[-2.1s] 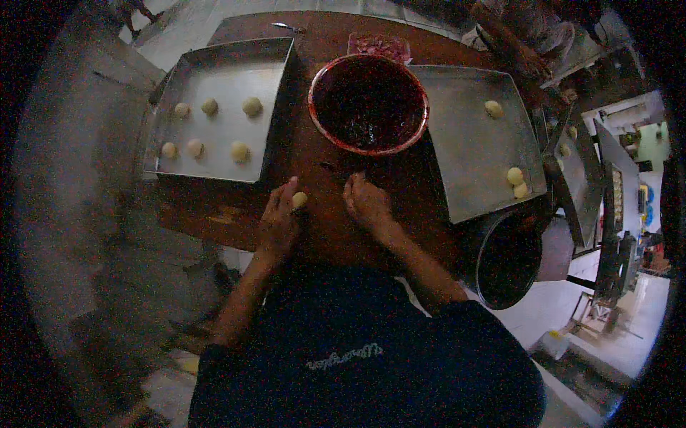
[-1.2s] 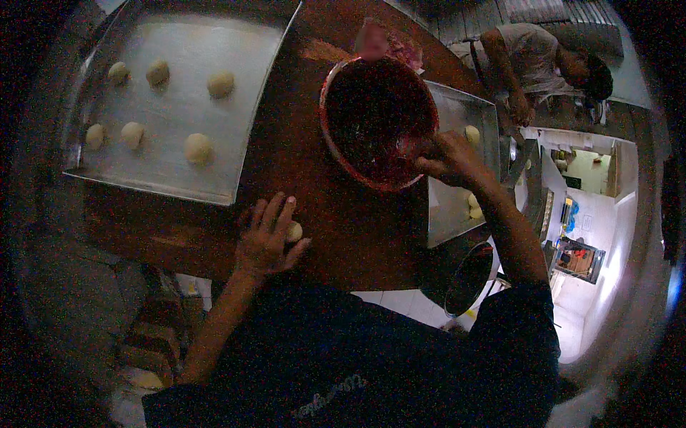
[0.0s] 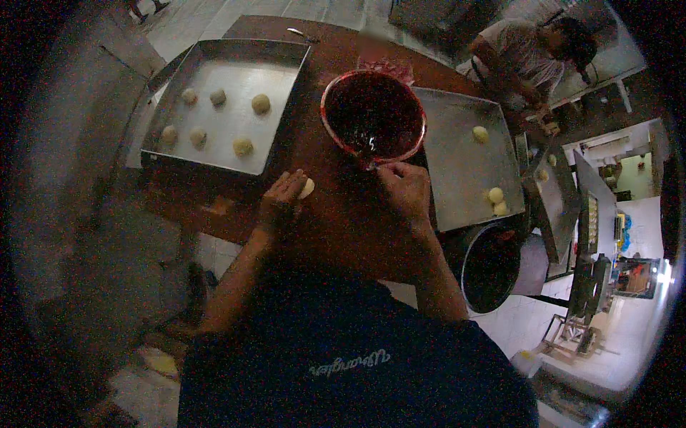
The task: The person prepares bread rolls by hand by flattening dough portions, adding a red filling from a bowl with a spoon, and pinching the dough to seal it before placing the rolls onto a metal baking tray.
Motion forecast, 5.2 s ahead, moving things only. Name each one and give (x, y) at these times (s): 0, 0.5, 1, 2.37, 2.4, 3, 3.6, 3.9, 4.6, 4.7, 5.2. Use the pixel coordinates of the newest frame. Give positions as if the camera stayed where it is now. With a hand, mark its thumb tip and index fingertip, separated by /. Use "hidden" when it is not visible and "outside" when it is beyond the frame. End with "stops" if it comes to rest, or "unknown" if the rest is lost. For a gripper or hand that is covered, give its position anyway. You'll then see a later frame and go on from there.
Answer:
pale dough ball: (305, 188) (301, 201) (331, 169) (309, 179) (313, 183) (319, 198) (313, 199) (324, 187) (348, 223) (385, 243) (393, 227)
metal spoon: (374, 166) (374, 148) (347, 172) (351, 154) stops
left hand: (297, 201)/(302, 179) (300, 216)/(308, 194) (300, 155)/(330, 154) (296, 179)/(302, 159) (294, 178)/(302, 157) (308, 202)/(321, 185) (316, 203)/(318, 185) (328, 212)/(313, 171) (349, 244)/(344, 201) (308, 223)/(290, 179) (255, 196)/(241, 182)
right hand: (384, 167)/(385, 172) (388, 165)/(376, 161) (352, 201)/(355, 184) (325, 191)/(321, 170) (329, 192)/(325, 171) (331, 199)/(334, 171) (329, 213)/(323, 198) (338, 200)/(334, 188) (347, 233)/(357, 211) (373, 247)/(384, 234) (388, 223)/(393, 217)

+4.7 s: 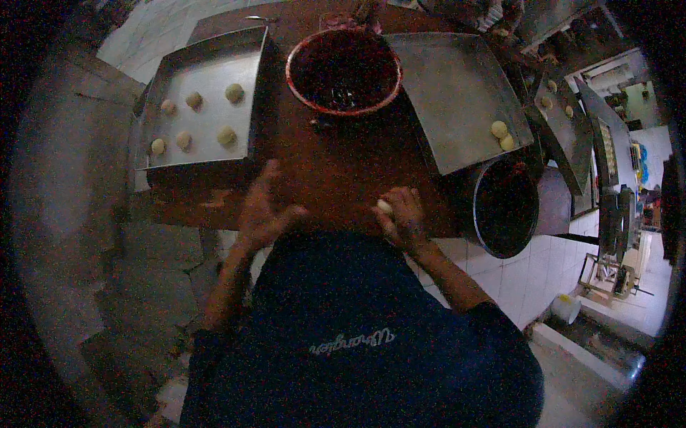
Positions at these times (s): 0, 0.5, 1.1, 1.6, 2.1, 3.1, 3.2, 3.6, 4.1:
pale dough ball: (385, 205) (392, 183) (386, 199) (298, 167) (267, 62) (229, 50) stops
pale dough ball: (498, 129) (498, 129) (498, 129) (498, 129) (498, 129) (498, 129) (498, 129) (506, 141) (395, 219)
left hand: (300, 203)/(275, 164) (252, 187)/(237, 178) (255, 189)/(235, 178) (248, 189)/(231, 186) (250, 205)/(227, 197) (182, 222)/(169, 213) (179, 223)/(167, 215) (208, 246)/(198, 237) (375, 242)/(385, 219)
right hand: (375, 211)/(383, 196) (389, 183)/(392, 176) (383, 197)/(389, 187) (315, 161)/(319, 156) (276, 64)/(286, 51) (492, 152)/(488, 157) (540, 135)/(540, 141) (508, 138)/(514, 138) (432, 246)/(446, 211)

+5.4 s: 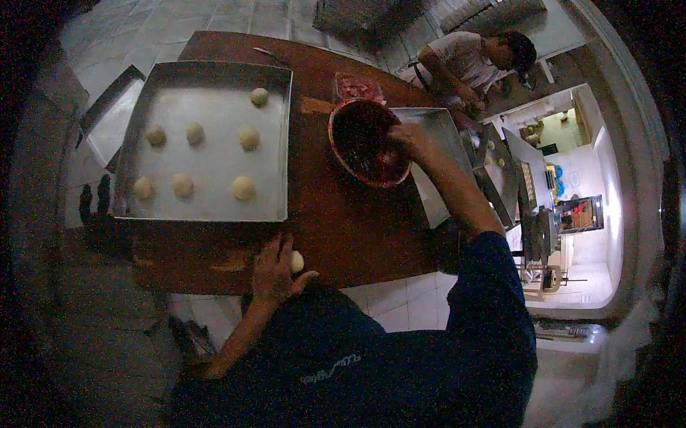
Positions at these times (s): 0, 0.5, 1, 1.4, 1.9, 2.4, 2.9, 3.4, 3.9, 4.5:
pale dough ball: (295, 261) (284, 254) (296, 221) (293, 242) (351, 195) (306, 194) (330, 208) (328, 228) (357, 274) (390, 262)
metal spoon: (387, 150) (378, 164) (379, 172) (367, 179) (355, 197) (371, 182) (377, 208) (383, 236) stops
left hand: (309, 270)/(287, 237) (288, 257)/(279, 238) (297, 234)/(296, 214) (302, 253)/(298, 235) (291, 187)/(350, 182) (285, 193)/(297, 180) (323, 220)/(317, 203) (322, 229)/(315, 212) (381, 294)/(372, 248) (357, 278)/(345, 242)
right hand: (389, 141)/(387, 135) (388, 168)/(384, 164) (384, 170)/(381, 167) (380, 187)/(366, 190) (358, 224)/(361, 209) (353, 208)/(358, 193) (339, 219)/(331, 202) (343, 237)/(336, 225) (364, 267)/(358, 258) (376, 269)/(389, 250)

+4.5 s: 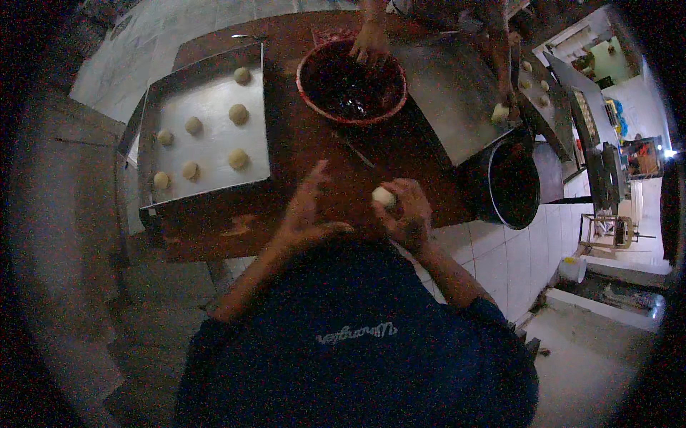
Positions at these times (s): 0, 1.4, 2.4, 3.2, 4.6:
pale dough ball: (384, 197) (383, 195) (218, 76) (235, 88) (250, 87)
left hand: (345, 212)/(330, 172) (227, 217)/(220, 209) (285, 214)/(274, 212) (282, 212)/(276, 217) (298, 201)/(284, 201)
right hand: (373, 206)/(386, 184) (383, 157)/(395, 143) (214, 67)/(223, 62) (222, 85)/(235, 85) (458, 190)/(457, 185)

